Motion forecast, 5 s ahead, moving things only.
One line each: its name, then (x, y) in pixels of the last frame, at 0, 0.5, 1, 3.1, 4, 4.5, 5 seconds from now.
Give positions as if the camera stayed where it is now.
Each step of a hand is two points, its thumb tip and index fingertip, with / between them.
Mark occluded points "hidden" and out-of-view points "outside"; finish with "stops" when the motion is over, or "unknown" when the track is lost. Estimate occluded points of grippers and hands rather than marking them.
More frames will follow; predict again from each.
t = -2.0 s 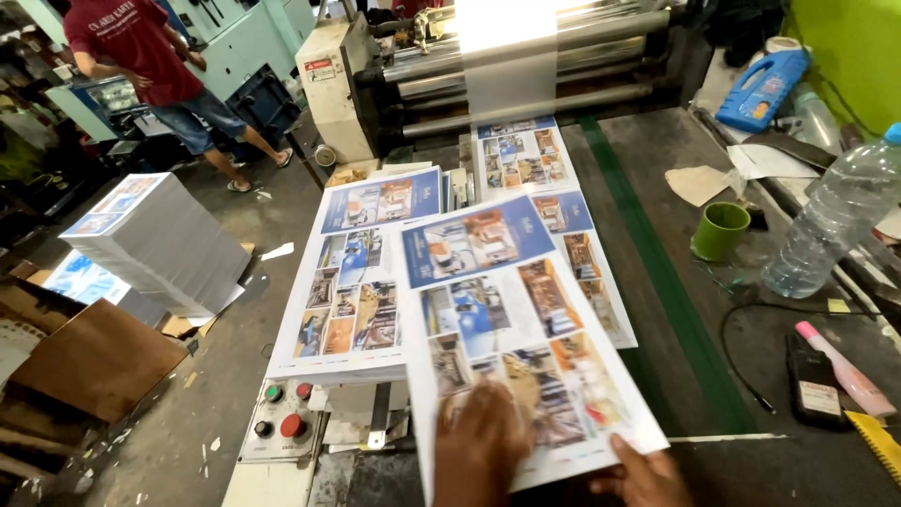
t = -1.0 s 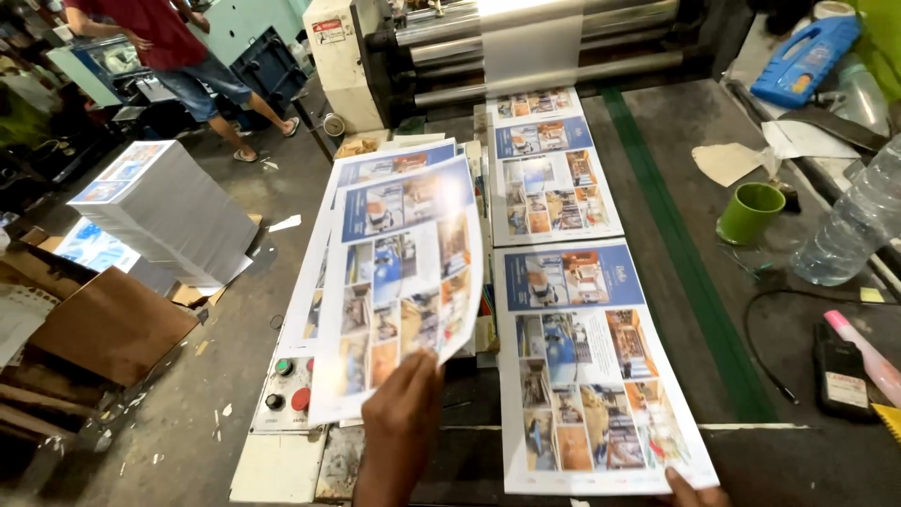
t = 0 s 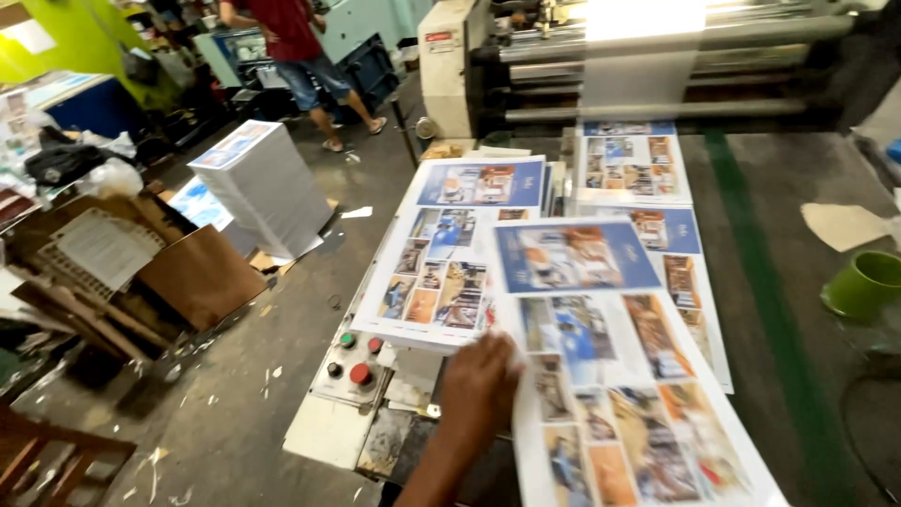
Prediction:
printed brochure sheet: hidden hidden (638, 395) (642, 144) stops
printed brochure sheet: (458, 239) (469, 250) (480, 276) hidden (647, 149) stops
printed brochure sheet: hidden hidden hidden (473, 247) (619, 339) (635, 385) (642, 403)
printed brochure sheet: hidden hidden hidden hidden (454, 249) (456, 251) (472, 270)
left hand: (520, 375)/(510, 345) (479, 361)/(476, 343) (491, 385)/(489, 371) (466, 346)/(464, 333) (590, 468)/(589, 442) (469, 377)/(455, 342) (477, 373)/(476, 357)

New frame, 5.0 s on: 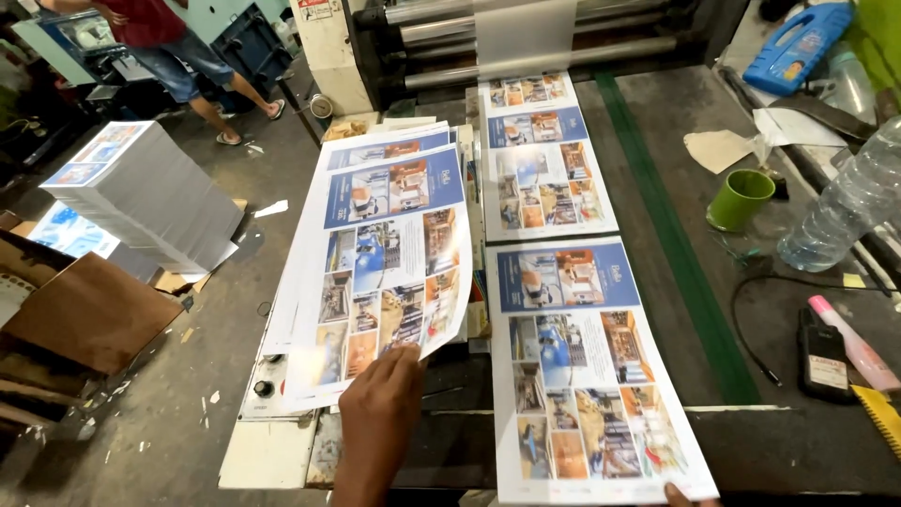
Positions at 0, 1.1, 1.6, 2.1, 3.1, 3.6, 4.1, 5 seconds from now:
printed brochure sheet: (581, 355) (555, 100) (555, 100) (555, 100) (555, 100) (555, 100) (555, 100) hidden
printed brochure sheet: (387, 261) (536, 341) (560, 348) (579, 353) (545, 106) stops
printed brochure sheet: hidden (366, 242) (377, 248) (391, 272) (534, 340) hidden hidden (578, 179)
printed brochure sheet: hidden hidden hidden hidden (368, 232) (377, 234) (395, 266) (482, 320)
left hand: (416, 365)/(412, 349) (476, 382)/(471, 373) (419, 369)/(403, 338) (427, 371)/(423, 353) (480, 385)/(471, 362) (408, 354)/(397, 333) (425, 359)/(420, 357) (565, 461)/(563, 440)
right hand: (668, 492)/(667, 471) (651, 447)/(644, 423) unknown

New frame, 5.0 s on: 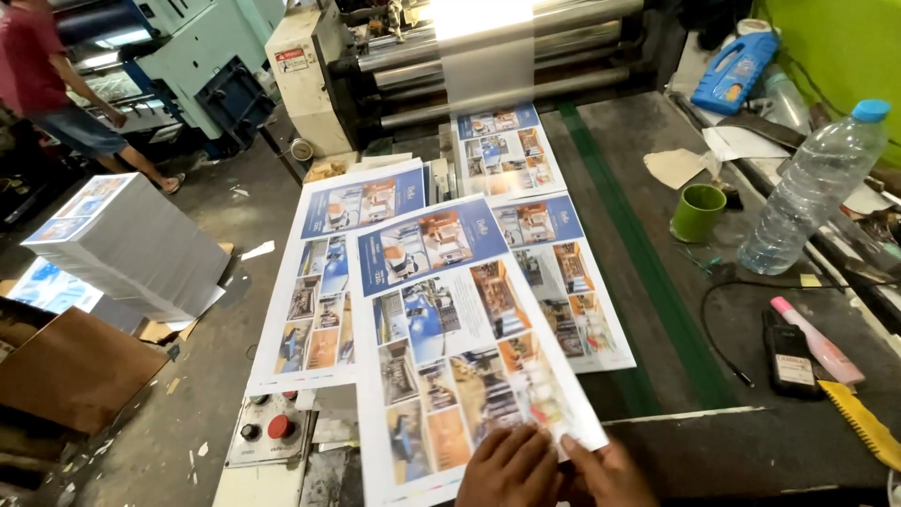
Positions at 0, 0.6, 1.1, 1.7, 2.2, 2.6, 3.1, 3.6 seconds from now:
printed brochure sheet: (462, 338) hidden hidden (526, 193) stops
printed brochure sheet: (335, 268) (350, 270) (356, 272) (381, 313) (476, 388) (568, 357) (586, 373) (554, 333)
printed brochure sheet: hidden hidden hidden hidden (337, 310) (337, 310) (376, 278) (372, 269)
left hand: (547, 469)/(544, 447) (410, 390)/(378, 356) (390, 373)/(380, 354) (427, 398)/(426, 394) outside/(538, 498) (469, 425)/(457, 404) (444, 389)/(398, 350) (417, 382)/(407, 364)

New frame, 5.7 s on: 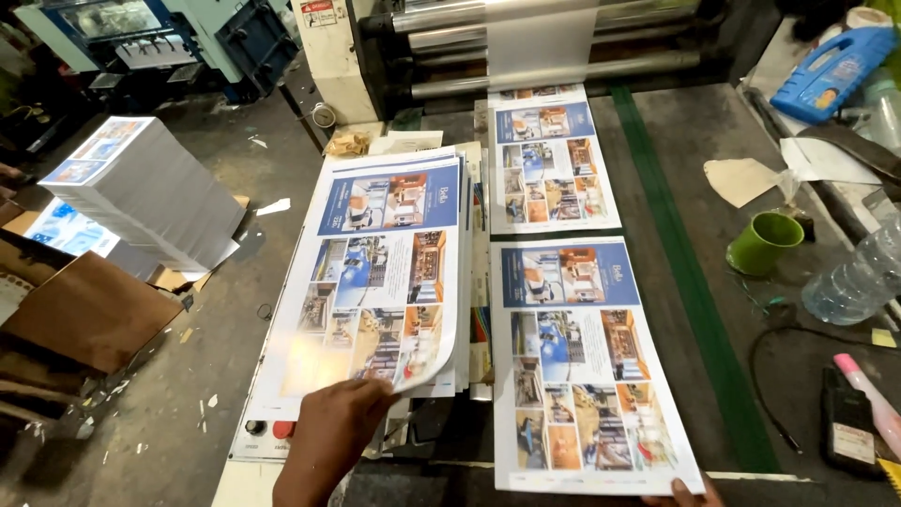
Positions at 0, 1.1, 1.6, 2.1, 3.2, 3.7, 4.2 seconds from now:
printed brochure sheet: (373, 279) (532, 286) (573, 331) (584, 342) (582, 192) stops
printed brochure sheet: hidden (345, 269) (371, 276) (378, 280) hidden hidden (581, 330)
printed brochure sheet: hidden hidden hidden hidden (367, 266) (375, 266) (390, 278)
left hand: (388, 399)/(386, 384) (562, 447)/(549, 415) (383, 416)/(376, 379) (386, 405)/(382, 385) (449, 392)/(434, 366) (389, 393)/(387, 357) (410, 386)/(405, 376)

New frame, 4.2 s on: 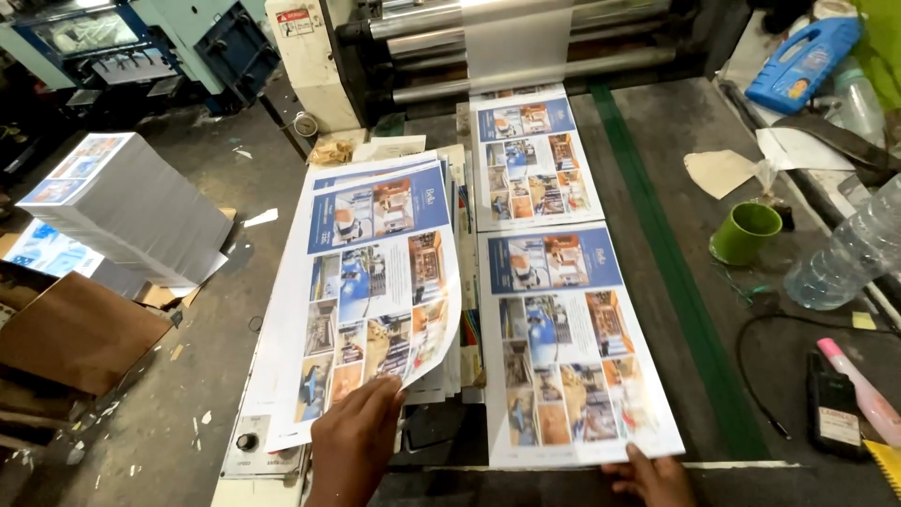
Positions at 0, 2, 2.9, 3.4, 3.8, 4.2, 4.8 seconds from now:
printed brochure sheet: (570, 331) (532, 154) (532, 154) (532, 154) (532, 154) hidden hidden
printed brochure sheet: (374, 289) (575, 348) (549, 200) stops
printed brochure sheet: hidden (367, 297) (504, 323) (597, 366) (589, 378) (577, 335) (519, 125)
printed brochure sheet: hidden hidden (346, 277) (361, 275) (357, 271) (365, 274) (468, 315)
left hand: (401, 396)/(395, 385) (392, 404)/(386, 396) (527, 444)/(522, 424) (391, 410)/(379, 371) (358, 369)/(357, 357) (381, 405)/(381, 382) (551, 443)/(543, 415)
right hand: (631, 450)/(630, 437) (650, 465)/(650, 449) (603, 430)/(592, 412) (679, 487)/(683, 453) (664, 486)/(665, 461) (640, 439)/(635, 432) (567, 434)/(552, 414)

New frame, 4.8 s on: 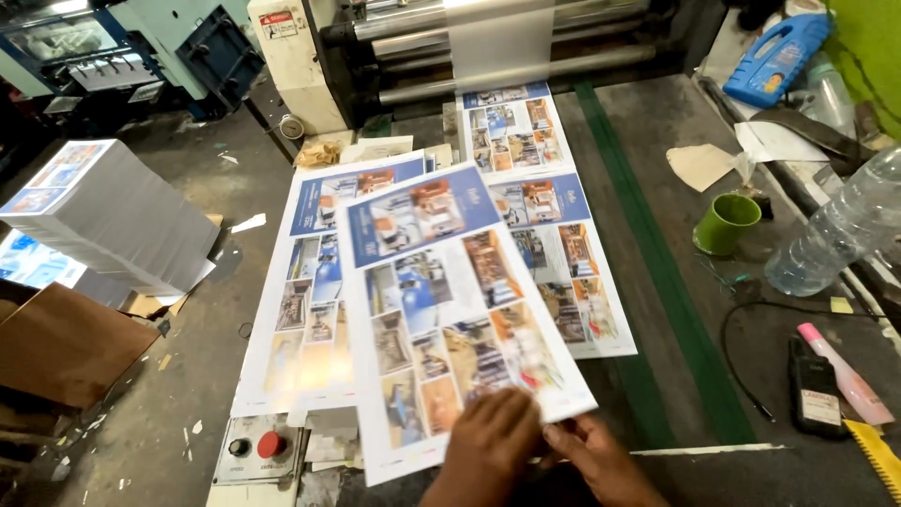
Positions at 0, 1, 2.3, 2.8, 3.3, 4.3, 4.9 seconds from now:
printed brochure sheet: (450, 310) (574, 370) (508, 190) stops
printed brochure sheet: (321, 279) (352, 276) (505, 329) (586, 366) (565, 349) (564, 242) (564, 242)
printed brochure sheet: hidden hidden (337, 288) (351, 277) (352, 285) (514, 329) (583, 370)
left hand: (539, 436)/(530, 408) (367, 399)/(364, 386) (479, 426)/(473, 413) (368, 403)/(363, 379) (372, 402)/(368, 384) (482, 421)/(475, 404) (368, 392)/(364, 366)
right hand: (556, 428)/(542, 409) (654, 490)/(664, 454) (614, 436)/(605, 422) (671, 494)/(679, 451) (642, 471)/(646, 447) (612, 442)/(601, 423) (654, 493)/(661, 457)

